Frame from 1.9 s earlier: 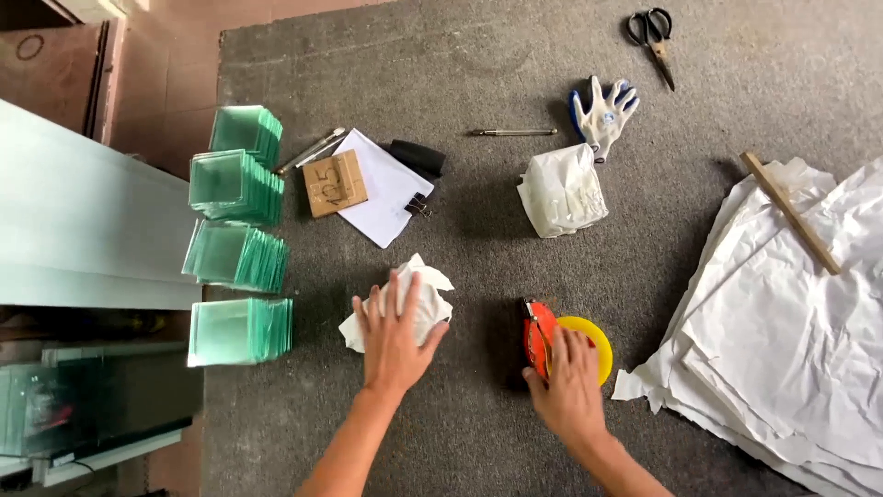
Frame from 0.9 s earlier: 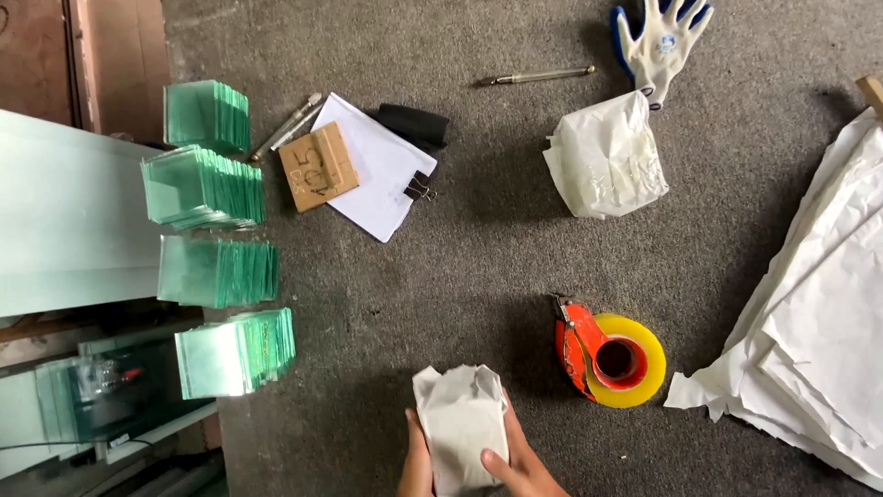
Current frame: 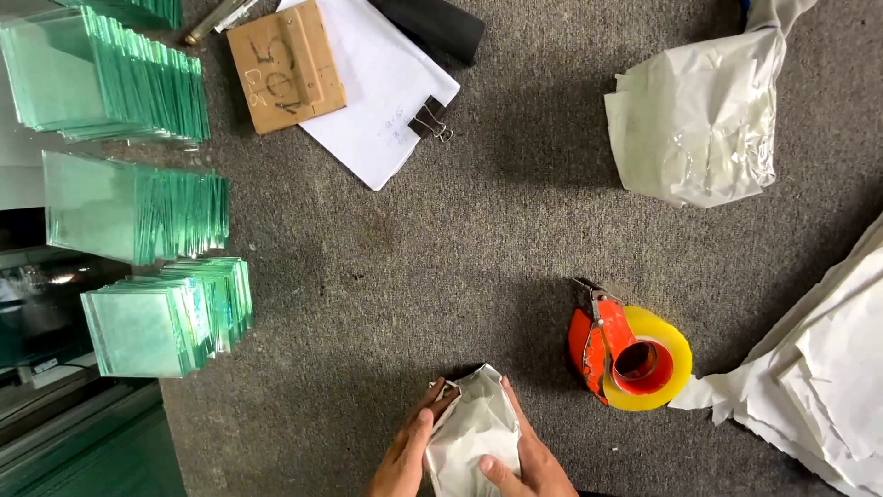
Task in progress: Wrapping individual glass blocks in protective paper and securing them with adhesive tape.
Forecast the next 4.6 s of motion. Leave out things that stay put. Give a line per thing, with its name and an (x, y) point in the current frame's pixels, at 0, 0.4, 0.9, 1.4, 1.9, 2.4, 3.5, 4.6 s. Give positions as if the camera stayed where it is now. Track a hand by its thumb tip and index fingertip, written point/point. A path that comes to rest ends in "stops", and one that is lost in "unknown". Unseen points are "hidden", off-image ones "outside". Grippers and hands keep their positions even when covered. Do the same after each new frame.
white paper-wrapped glass block: (473, 435) (478, 442) (518, 444) (484, 440) (508, 430) (509, 445) (517, 459) (514, 454)
left hand: (427, 412)/(457, 391) (432, 429)/(431, 402) (486, 455)/(468, 433) (436, 484)/(444, 461) (490, 492)/(492, 463) outside outside outside
right hand: (483, 459)/(504, 380) (484, 455)/(503, 373) (573, 392)/(545, 397) (520, 381)/(520, 392) outside/(551, 421) (603, 476)/(537, 484) outside (539, 462)/(543, 430)

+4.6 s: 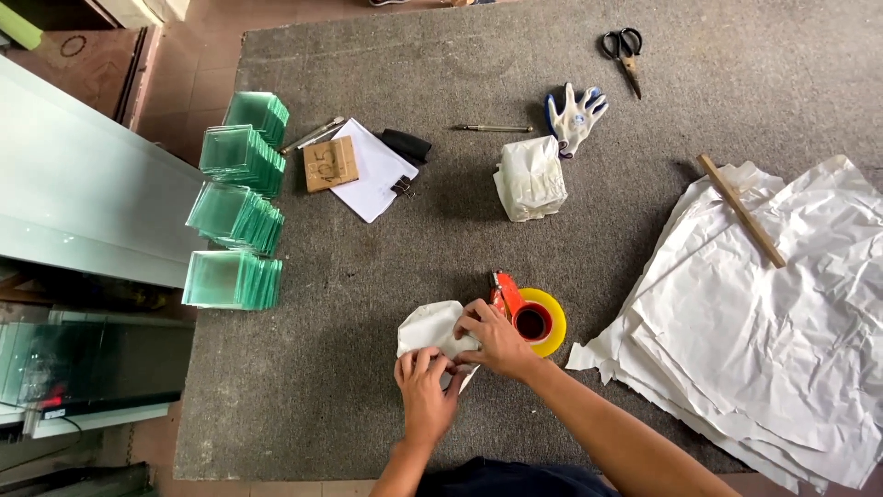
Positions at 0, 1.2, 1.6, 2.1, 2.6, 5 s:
left hand: (467, 370)/(453, 373) (434, 398)/(439, 389) (473, 365)/(467, 363) (468, 352)/(438, 320) (439, 317)/(440, 306) (433, 316)/(430, 313)
right hand: (457, 360)/(458, 335) (432, 408)/(440, 377) (490, 385)/(481, 384) (515, 344)/(524, 324) (501, 334)/(526, 315) unknown

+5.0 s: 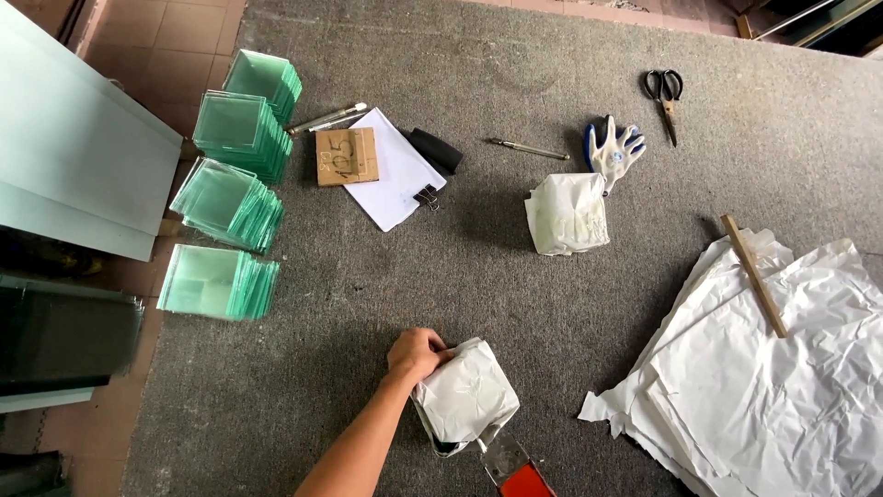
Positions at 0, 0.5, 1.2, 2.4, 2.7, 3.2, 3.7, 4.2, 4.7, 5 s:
orange tape dispenser with yellow tape roll: hidden hidden outside outside outside outside outside outside outside (536, 496)
left hand: (453, 356)/(447, 350) (423, 368)/(442, 370) (455, 443)/(465, 431) (504, 414)/(459, 407) (471, 406)/(449, 397) (479, 453)/(503, 433) (501, 408)/(486, 411) (512, 413)/(451, 371) (482, 412)/(449, 372) (463, 434)/(463, 376)

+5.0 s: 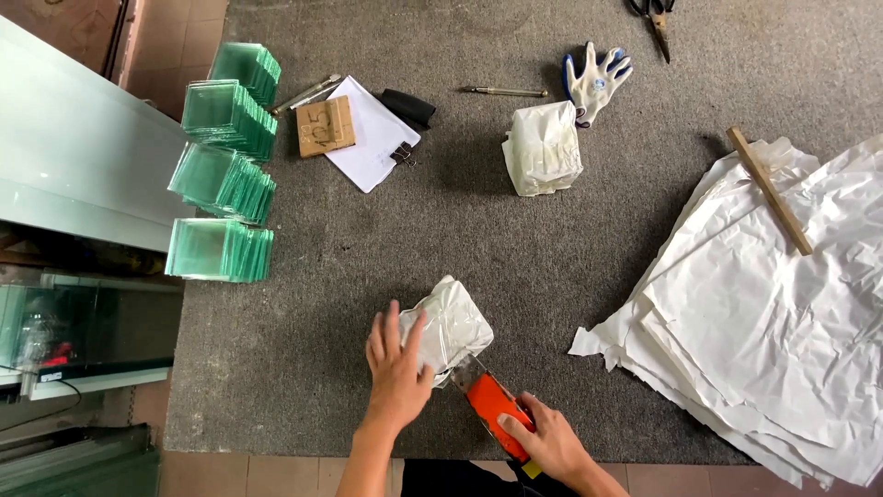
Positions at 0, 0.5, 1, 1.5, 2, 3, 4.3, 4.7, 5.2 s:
white paper-wrapped glass block: (443, 330) (439, 323) (406, 287) (394, 280) (390, 279) (389, 277) (368, 246) (355, 222) (368, 228)
orange tape dispenser with yellow tape roll: (499, 416) (496, 406) (439, 347) (414, 299) (405, 318) (422, 341) (418, 315) (398, 278) (435, 321)
left hand: (430, 364)/(423, 310) (437, 365)/(438, 337) (393, 300)/(395, 275) (376, 274)/(383, 263) (379, 275)/(360, 259) (377, 285)/(376, 267) (364, 255)/(347, 233) (357, 207)/(373, 192) (403, 271)/(383, 193)
right hand: (503, 413)/(517, 397) (493, 398)/(513, 406) (431, 333)/(464, 340) (410, 262)/(423, 298) (398, 285)/(418, 323) (417, 332)/(446, 348) (410, 302)/(450, 304) (384, 262)/(423, 264) (428, 306)/(444, 330)

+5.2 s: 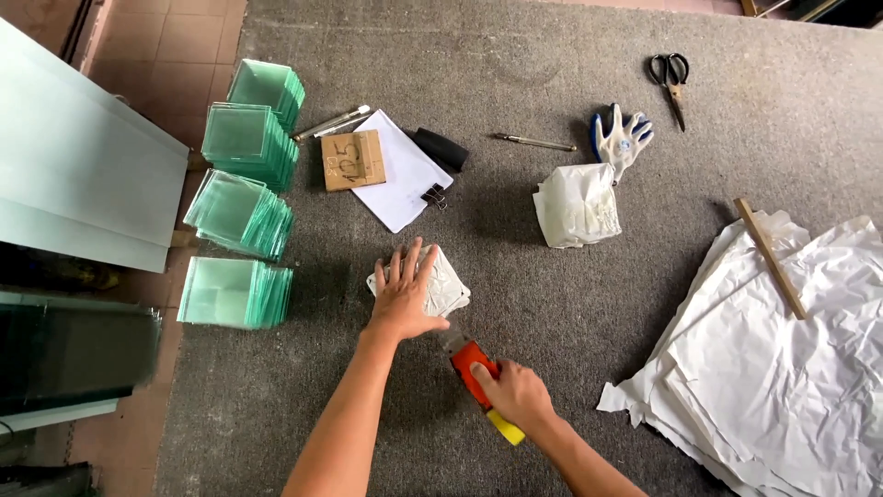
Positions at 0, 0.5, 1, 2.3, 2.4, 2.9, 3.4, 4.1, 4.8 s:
white paper-wrapped glass block: (421, 284) (419, 282) (433, 283) (458, 420) (450, 427) (440, 441) (437, 440) (431, 433) (431, 433)
orange tape dispenser with yellow tape roll: (481, 382) (464, 353) (565, 433) (562, 443) (562, 442) (578, 441) (553, 464) outside outside
left hand: (449, 328)/(434, 246) (432, 301)/(453, 268) (464, 324)/(460, 267) (453, 407)/(427, 359) (439, 414)/(414, 377) (398, 423)/(376, 400) (447, 424)/(415, 386) (466, 426)/(474, 430) (367, 358)/(375, 368)
right hand: (476, 366)/(490, 391) (436, 332)/(471, 338) (530, 464)/(558, 444) (537, 472)/(558, 451) (537, 475)/(559, 452) (561, 477)/(578, 463) outside/(576, 483) outside outside

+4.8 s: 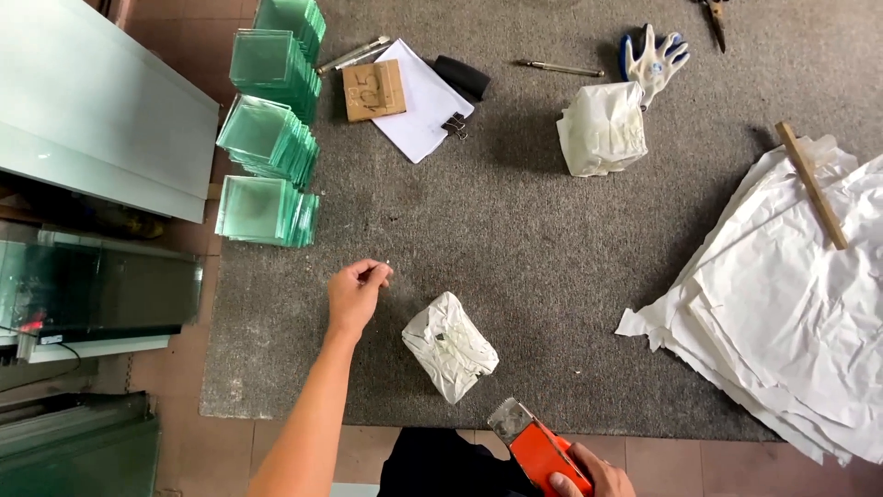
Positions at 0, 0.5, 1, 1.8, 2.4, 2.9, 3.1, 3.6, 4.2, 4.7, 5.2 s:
white paper-wrapped glass block: (450, 347) (450, 347) (450, 347) (450, 342) (416, 303) (414, 301) (417, 301) (405, 284) (369, 241) (375, 247) (367, 241)
orange tape dispenser with yellow tape roll: (544, 457) (545, 457) (544, 456) (525, 419) (464, 369) (476, 396) (484, 392) (457, 353) (393, 284) (434, 333) (432, 310)
left hand: (386, 267)/(394, 277) (423, 300)/(427, 303) (423, 278)/(420, 272) (488, 382)/(469, 313) (396, 326)/(391, 281) (418, 345)/(384, 281) (427, 349)/(368, 286) (409, 308)/(358, 267) (327, 229)/(305, 234) (325, 239)/(311, 231) (395, 273)/(382, 221)
right hand: (550, 468)/(556, 464) (550, 464)/(557, 468) (550, 459)/(553, 461) (522, 416)/(540, 427) (459, 360)/(496, 383) (479, 401)/(500, 406) (485, 394)/(508, 409) (455, 352)/(479, 365) (386, 275)/(412, 299) (428, 325)/(452, 345) (399, 280)/(432, 302)

